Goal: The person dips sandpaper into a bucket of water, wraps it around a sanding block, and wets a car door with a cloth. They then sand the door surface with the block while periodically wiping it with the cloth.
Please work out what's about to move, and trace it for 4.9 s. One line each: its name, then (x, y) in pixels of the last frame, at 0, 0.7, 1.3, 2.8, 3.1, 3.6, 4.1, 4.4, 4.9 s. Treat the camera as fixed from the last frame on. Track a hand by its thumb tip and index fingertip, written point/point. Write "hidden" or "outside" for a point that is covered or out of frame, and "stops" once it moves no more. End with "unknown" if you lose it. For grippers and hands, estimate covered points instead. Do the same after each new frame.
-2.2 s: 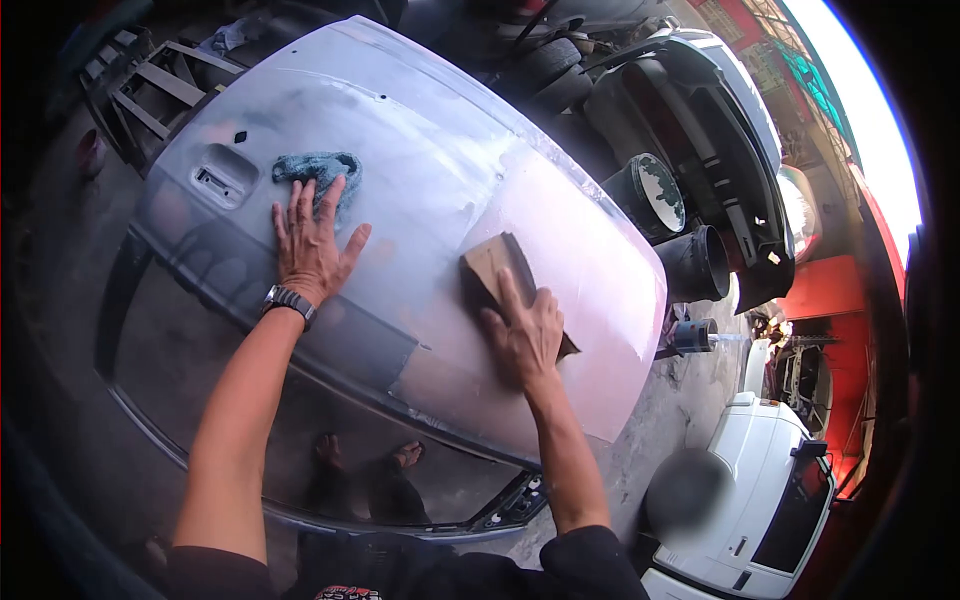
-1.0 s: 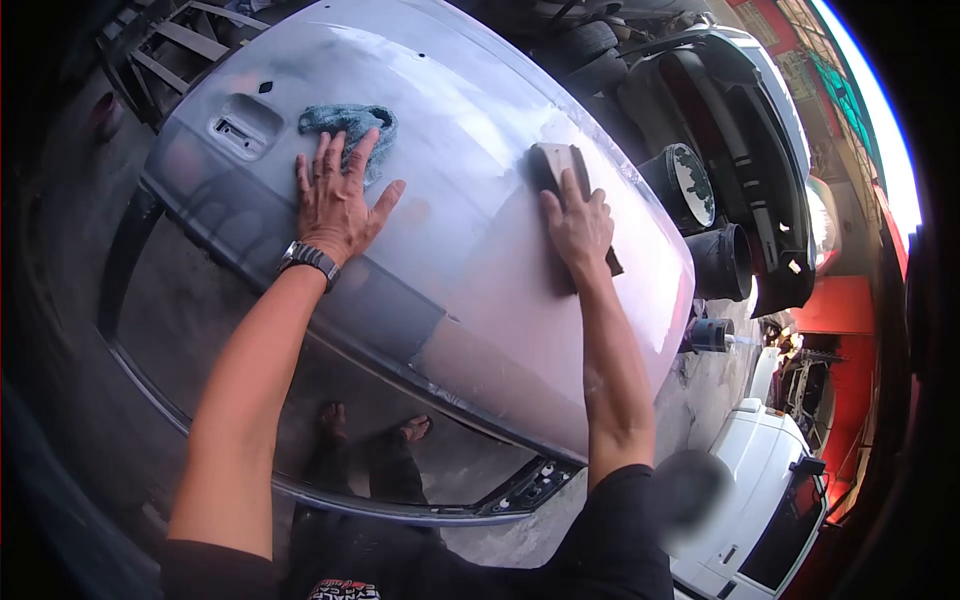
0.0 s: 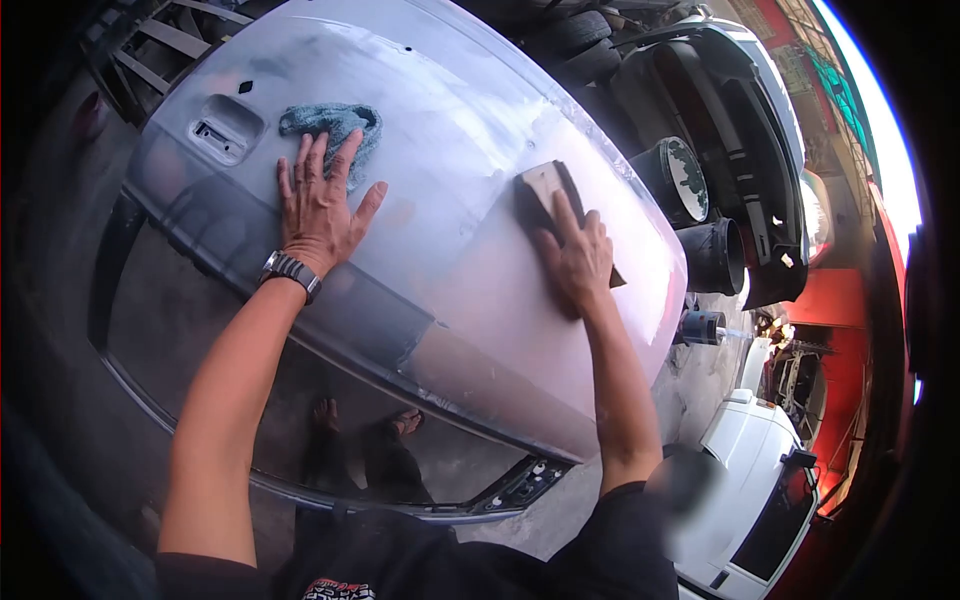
sanding block wrapped in sandpaper: (567, 231) (578, 221) (509, 333) (592, 187) (570, 254) (602, 182) (594, 172) (549, 262) (577, 168)
right hand: (541, 236)/(560, 194) (551, 223)/(573, 185) (481, 349)/(500, 295) (565, 172)/(586, 153) (542, 246)/(568, 213) (581, 165)/(602, 151) (574, 174)/(589, 150) (527, 252)/(553, 218) (560, 160)/(578, 139)

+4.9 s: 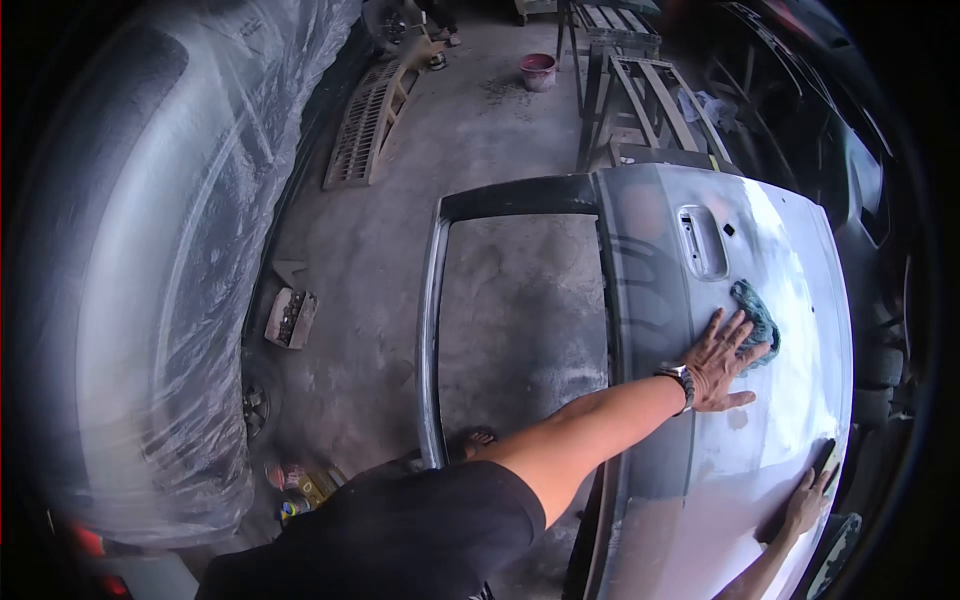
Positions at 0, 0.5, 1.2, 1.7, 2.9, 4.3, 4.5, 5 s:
sanding block wrapped in sandpaper: (810, 487) (808, 496) (813, 503) (784, 517) (713, 532) (795, 504) (818, 483) (821, 482)
right hand: (809, 473)/(828, 467) (807, 484)/(826, 476) (814, 476)/(826, 484) (782, 492)/(808, 489) (695, 526)/(744, 509) (790, 480)/(815, 474) (816, 461)/(832, 463) (820, 458)/(835, 459)

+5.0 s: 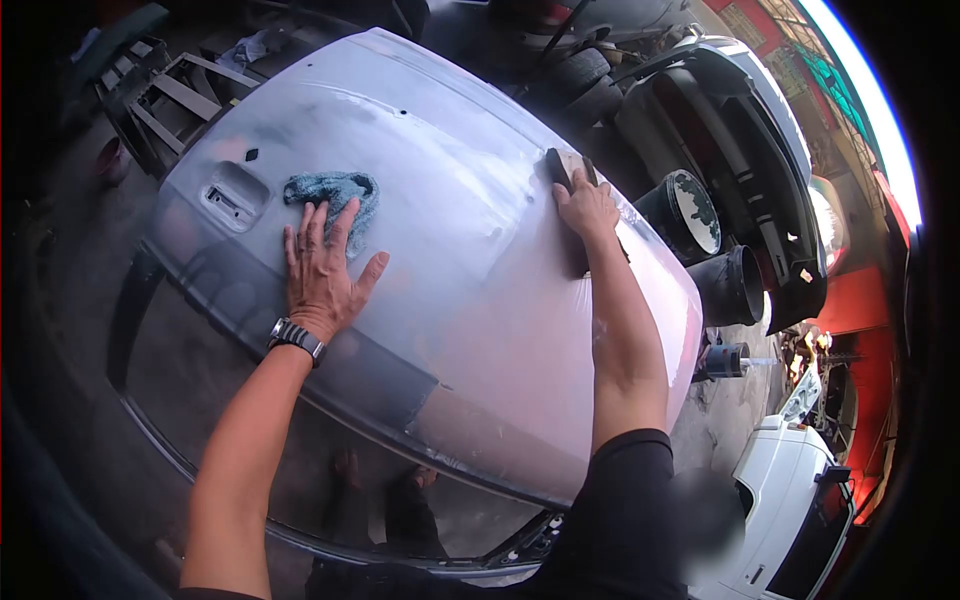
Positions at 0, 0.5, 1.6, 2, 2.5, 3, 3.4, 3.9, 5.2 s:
sanding block wrapped in sandpaper: (583, 206) (570, 266) (553, 318) (582, 213) (599, 206) (589, 259) (570, 300) (591, 234) (578, 275)
right hand: (555, 194)/(577, 176) (542, 254)/(563, 220) (521, 315)/(548, 272) (551, 200)/(574, 181) (570, 194)/(590, 178) (559, 259)/(580, 223) (543, 297)/(566, 255) (560, 225)/(581, 196) (551, 276)/(570, 233)

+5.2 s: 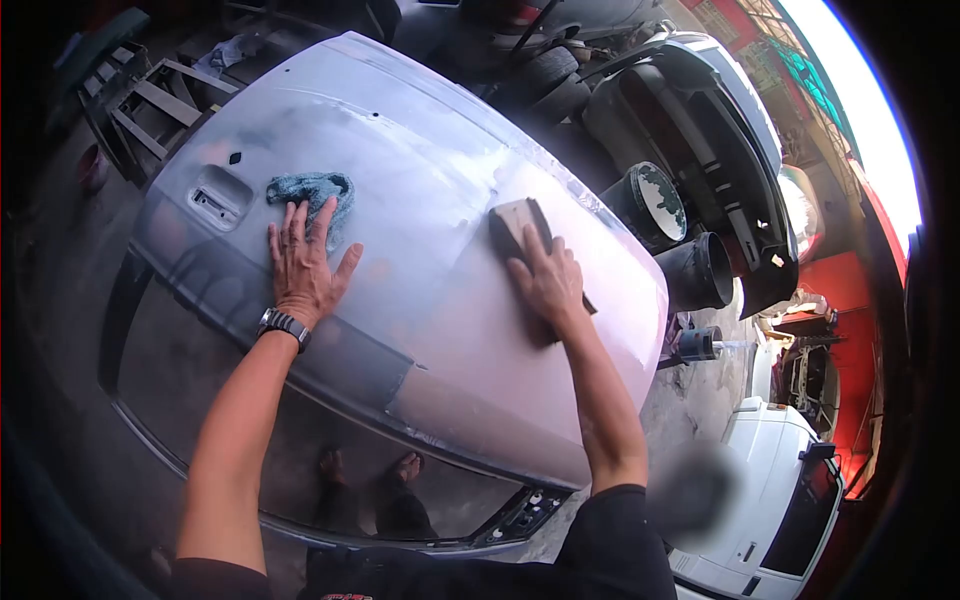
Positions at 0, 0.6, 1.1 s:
sanding block wrapped in sandpaper: (540, 261) (532, 250) (547, 196)
right hand: (515, 262)/(531, 223) (504, 251)/(524, 216) (518, 191)/(539, 168)

